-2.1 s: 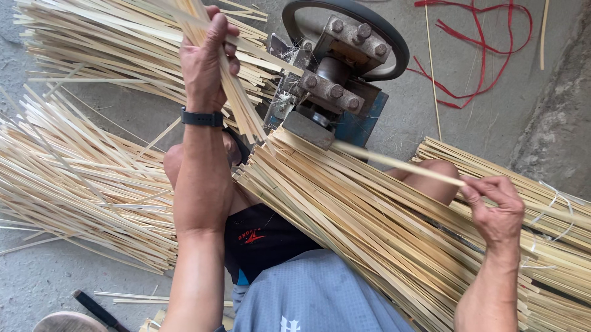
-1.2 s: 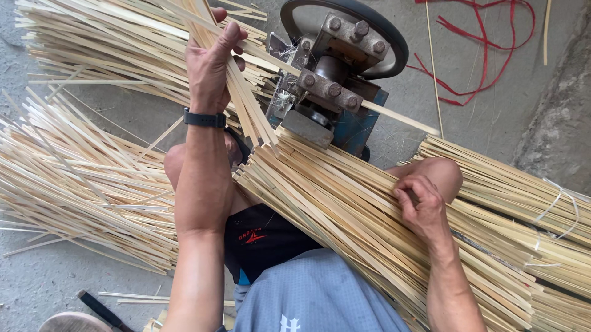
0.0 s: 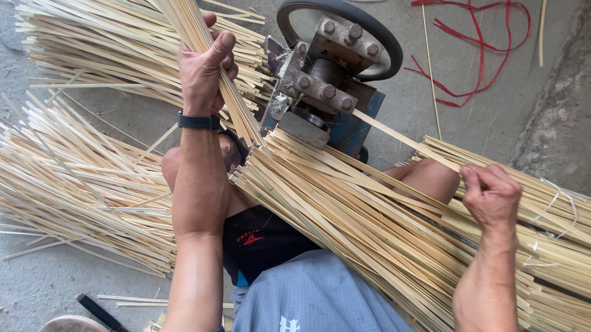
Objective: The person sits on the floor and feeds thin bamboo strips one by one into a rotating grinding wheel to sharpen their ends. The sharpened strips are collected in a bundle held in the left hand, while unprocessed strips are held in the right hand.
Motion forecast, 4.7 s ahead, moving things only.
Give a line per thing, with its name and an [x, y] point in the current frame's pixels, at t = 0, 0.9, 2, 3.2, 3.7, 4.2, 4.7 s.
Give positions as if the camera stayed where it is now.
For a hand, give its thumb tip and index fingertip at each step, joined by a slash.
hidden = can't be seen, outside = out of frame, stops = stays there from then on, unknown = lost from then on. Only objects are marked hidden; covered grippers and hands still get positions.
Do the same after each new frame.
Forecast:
handful of pale bamboo strips: [217, 69] [227, 73] [233, 72] [216, 67] [205, 62] [227, 74] [199, 60]
pale bamboo strip: [457, 168] [216, 25] hidden hidden hidden hidden hidden
pale bamboo strip: hidden [429, 189] [220, 21] hidden hidden hidden hidden
pale bamboo strip: hidden hidden [453, 184] [210, 32] hidden hidden hidden
pale bamboo strip: hidden hidden hidden [472, 170] [295, 75] [212, 28] hidden
pale bamboo strip: hidden hidden hidden hidden hidden [405, 184] [461, 168]
left hand: [225, 37]/[210, 15] [218, 21]/[216, 9] [226, 21]/[224, 10] [203, 16]/[205, 13] [193, 23]/[189, 12] [224, 26]/[221, 14] [175, 22]/[180, 17]
right hand: [463, 165]/[462, 168] [433, 192]/[433, 188] [461, 185]/[462, 184] [470, 180]/[479, 173] [394, 173]/[405, 155] [403, 184]/[408, 180] [463, 169]/[467, 166]

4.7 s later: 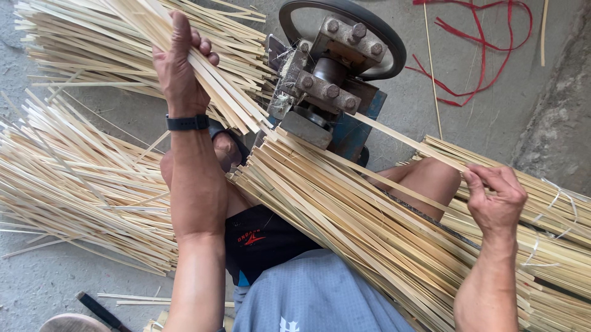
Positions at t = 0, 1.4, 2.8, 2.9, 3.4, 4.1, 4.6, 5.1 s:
handful of pale bamboo strips: [199, 63] [219, 73] [201, 60] [202, 63] [235, 74] [215, 70] [226, 73] [227, 77]
dark bamboo strip: [420, 214] [420, 214] [468, 179] [468, 178] [288, 79] [177, 24] hidden hidden
pale bamboo strip: hidden hidden hidden hidden hidden [469, 179] [293, 79] [220, 37]
left hand: [174, 24]/[180, 19] [203, 25]/[208, 20] [185, 27]/[185, 14] [191, 29]/[188, 15] [244, 40]/[228, 19] [193, 25]/[198, 14] [229, 39]/[213, 12] [223, 33]/[220, 14]
right hand: [464, 169]/[467, 166] [461, 166]/[462, 169] [478, 186]/[483, 187] [474, 179]/[480, 179] [391, 191]/[393, 182] [473, 181]/[478, 177] [401, 178]/[403, 172] [480, 191]/[483, 193]

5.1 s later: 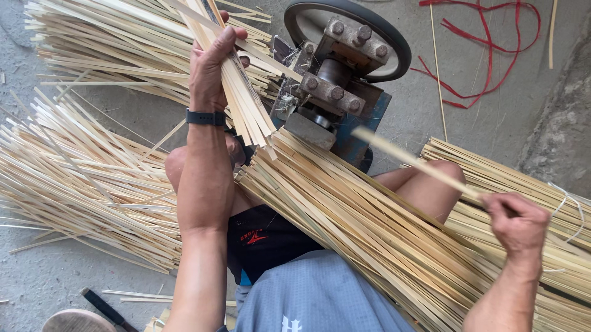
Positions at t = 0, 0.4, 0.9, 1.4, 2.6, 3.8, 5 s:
handful of pale bamboo strips: [233, 76] [197, 63] [229, 72] [212, 68] [238, 72] [199, 116] [77, 205]
pale bamboo strip: [471, 193] [426, 146] [300, 72] [221, 39] hidden hidden hidden
pale bamboo strip: hidden hidden hidden [435, 189] [228, 37] hidden hidden
left hand: [229, 31]/[227, 12] [180, 25]/[184, 11] [232, 33]/[219, 11] [198, 25]/[201, 10] [245, 42]/[242, 32] [222, 121]/[224, 103] [128, 214]/[90, 207]
right hand: [485, 194]/[488, 196] [437, 160]/[445, 150] [393, 196]/[393, 194] [435, 189]/[435, 186] [402, 203]/[401, 202] [263, 176]/[261, 167] [421, 164]/[425, 154]

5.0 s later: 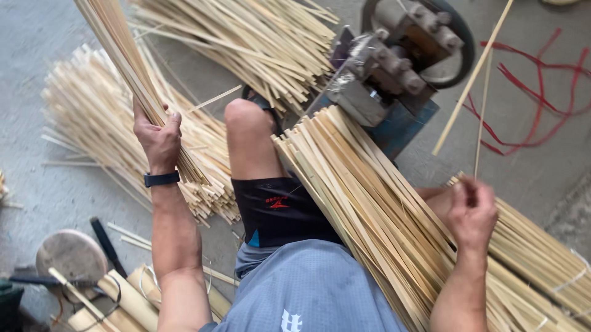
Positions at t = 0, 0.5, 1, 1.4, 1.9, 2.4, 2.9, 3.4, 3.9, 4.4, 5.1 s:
handful of pale bamboo strips: [140, 83] [112, 131] hidden hidden hidden hidden hidden hidden hidden hidden hidden
pale bamboo strip: hidden hidden [491, 217] [485, 180] [388, 63] [341, 8] [338, 28] [343, 34] [312, 21] [337, 37] [320, 34]
pale bamboo strip: hidden hidden hidden hidden hidden [475, 223] [469, 171] [376, 44] hidden hidden hidden
pale bamboo strip: hidden hidden hidden hidden hidden hidden hidden [462, 227] [475, 185] [386, 66] hidden
left hand: [175, 114]/[148, 91] [158, 153]/[111, 152] [239, 73]/[225, 55] [368, 33]/[363, 19] [368, 12]/[377, 4] outside [348, 5]/[355, 14] [352, 2]/[362, 3] outside [359, 6]/[358, 9] outside
right hand: [458, 184]/[466, 177] [427, 207]/[428, 200] [500, 231]/[502, 231] [490, 181]/[491, 180] [425, 214]/[424, 212] [473, 220]/[479, 222] [474, 187]/[481, 184] [451, 226]/[450, 219] [509, 218]/[512, 216] [463, 192]/[469, 186] [510, 221]/[509, 229]

